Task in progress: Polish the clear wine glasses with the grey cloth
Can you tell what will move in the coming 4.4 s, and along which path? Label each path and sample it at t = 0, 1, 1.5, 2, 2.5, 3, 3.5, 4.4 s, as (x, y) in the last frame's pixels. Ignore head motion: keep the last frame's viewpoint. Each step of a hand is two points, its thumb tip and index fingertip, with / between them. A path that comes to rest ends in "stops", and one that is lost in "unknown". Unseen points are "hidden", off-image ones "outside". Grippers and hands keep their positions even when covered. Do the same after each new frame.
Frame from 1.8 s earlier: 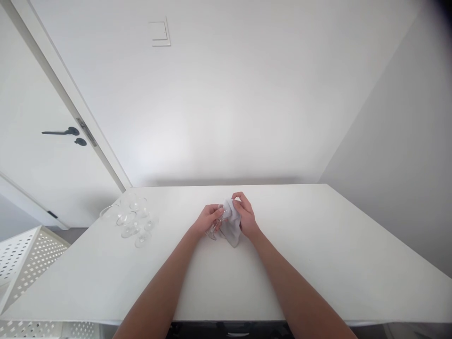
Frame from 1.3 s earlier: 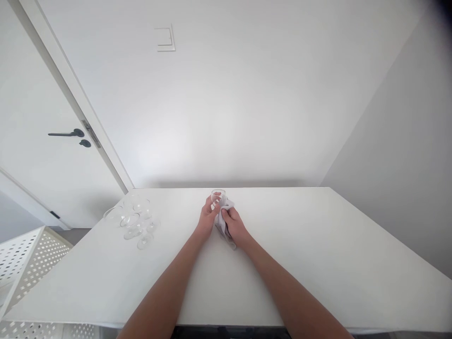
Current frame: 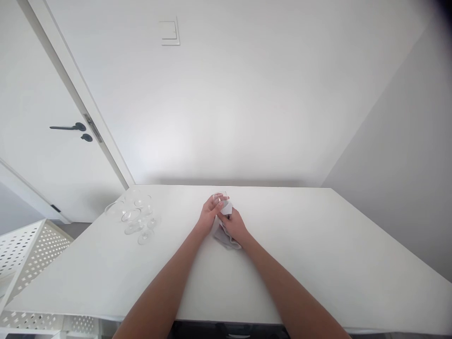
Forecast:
grey cloth: (225, 231) (228, 221) (232, 221) (224, 224) (227, 226) (232, 224) (222, 242) (279, 232)
clear wine glass: (220, 202) (210, 199) (211, 200) (215, 204) (218, 205) (210, 198) (218, 202) (290, 199)
left hand: (221, 201)/(225, 197) (213, 200)/(213, 190) (213, 201)/(214, 190) (221, 208)/(215, 192) (223, 210)/(220, 192) (215, 200)/(209, 186) (225, 206)/(220, 191) (213, 194)/(210, 207)
right hand: (217, 210)/(221, 215) (225, 204)/(225, 210) (225, 204)/(225, 210) (231, 199)/(227, 203) (228, 202)/(226, 206) (238, 211)/(234, 203) (222, 225)/(216, 219) (286, 224)/(277, 213)

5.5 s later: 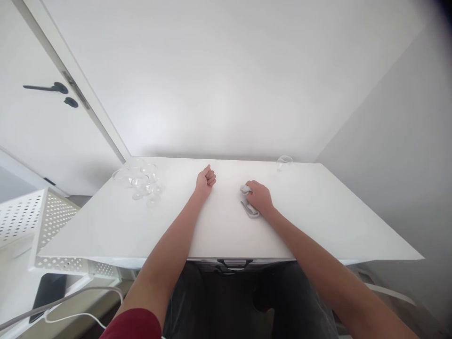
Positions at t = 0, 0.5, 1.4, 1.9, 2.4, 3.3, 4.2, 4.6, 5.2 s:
grey cloth: (247, 202) (178, 225) (233, 194) (234, 181) (222, 179) (223, 170) (222, 172) (227, 168) (226, 170)
clear wine glass: hidden (137, 175) (217, 168) (216, 168) (212, 167) (214, 165) stops
left hand: (211, 164)/(205, 176) (205, 164)/(200, 175) (217, 164)/(220, 160) (208, 161)/(219, 164) stops
right hand: (252, 192)/(245, 188) (142, 200)/(134, 180) (233, 167)/(230, 171) (244, 161)/(239, 163) (229, 166)/(226, 170) (220, 179)/(226, 156) (225, 180)/(225, 158) (230, 177)/(229, 157) (229, 178)/(229, 157)

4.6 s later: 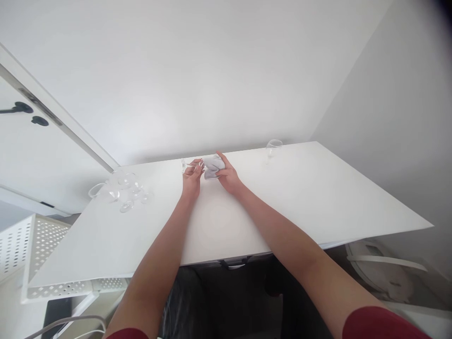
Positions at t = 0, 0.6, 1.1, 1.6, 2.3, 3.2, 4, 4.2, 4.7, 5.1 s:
grey cloth: (213, 166) (213, 167) (213, 167) (214, 165) (211, 170) hidden (227, 163) (221, 164) (224, 169) (215, 175)
clear wine glass: (201, 166) (202, 164) (202, 165) (204, 164) (202, 163) (202, 165) (217, 166) (206, 162) (215, 164) (212, 161)
left hand: (199, 165)/(201, 163) (198, 163)/(201, 162) (198, 164)/(201, 167) (199, 163)/(201, 166) (198, 163)/(201, 166) (198, 163)/(201, 163) (216, 176)/(211, 172) (209, 171)/(203, 169) (217, 175)/(215, 173) (218, 177)/(208, 173)

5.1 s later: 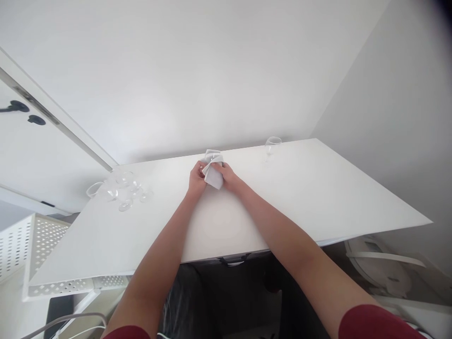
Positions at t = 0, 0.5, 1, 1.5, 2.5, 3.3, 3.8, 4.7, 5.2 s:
clear wine glass: (211, 159) (216, 164) (218, 161) (218, 163) (221, 156) (201, 162) (201, 161) (199, 161) (191, 159)
left hand: (217, 175)/(207, 171) (218, 180)/(216, 180) (216, 178)/(216, 180) (213, 176)/(206, 183) (197, 164)/(199, 167) (198, 164)/(207, 160) (197, 164)/(205, 160) (196, 163)/(205, 158) (187, 160)/(195, 154)
right hand: (211, 162)/(210, 165) (215, 164)/(209, 165) (221, 156)/(214, 161) (218, 171)/(210, 169) (211, 162)/(209, 163) (204, 176)/(205, 182) (202, 178)/(203, 175) (201, 175)/(204, 175) (220, 162)/(222, 152)

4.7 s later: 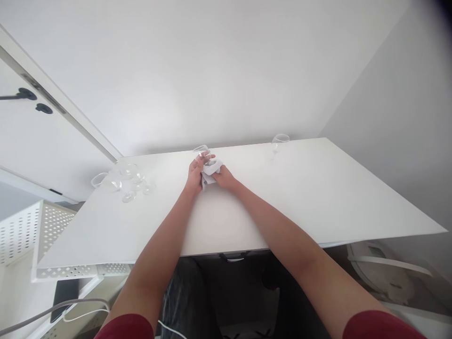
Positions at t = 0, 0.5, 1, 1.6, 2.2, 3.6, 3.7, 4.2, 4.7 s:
grey cloth: (210, 171) (216, 161) (207, 161) (219, 166) (217, 165) (225, 163) (225, 163) (220, 165) (223, 164)
clear wine glass: (202, 155) (194, 154) (182, 156) (189, 155) (195, 156) (207, 162) stops
left hand: (200, 157)/(209, 153) (190, 154)/(198, 148) (173, 155)/(185, 150) (194, 155)/(189, 150) (200, 156)/(195, 152) (218, 169)/(206, 155) stops
right hand: (204, 170)/(206, 170) (223, 158)/(227, 148) (225, 149)/(219, 157) (221, 157)/(223, 154) (223, 150)/(217, 160) (220, 159)/(221, 159) (221, 158)/(222, 158) (215, 158)/(214, 160) (220, 156)/(219, 157)

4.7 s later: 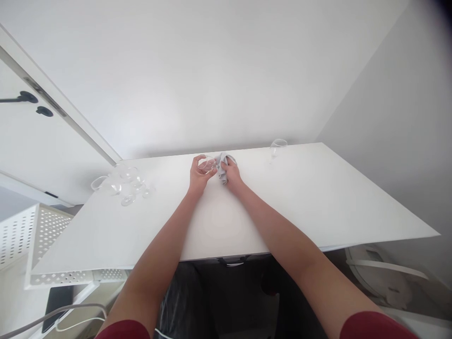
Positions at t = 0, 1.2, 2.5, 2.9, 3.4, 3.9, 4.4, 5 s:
grey cloth: (223, 168) (221, 168) (214, 174) (213, 175) (219, 155) (223, 169) (220, 168) (206, 188)
clear wine glass: (208, 166) (204, 161) (209, 160) (204, 158) (213, 164) (205, 161) (198, 159) (204, 161)
left hand: (218, 170)/(206, 159) (211, 167)/(206, 156) (212, 164)/(214, 159) (206, 162)/(208, 156) (212, 165)/(218, 169) (206, 161)/(207, 156) (204, 162)/(196, 154) (210, 165)/(202, 155)
right hand: (220, 160)/(219, 160) (214, 160)/(215, 166) (217, 158)/(210, 168) (208, 165)/(208, 176) (213, 163)/(213, 162) (216, 159)/(217, 168) (218, 169)/(220, 161) (206, 189)/(205, 187)

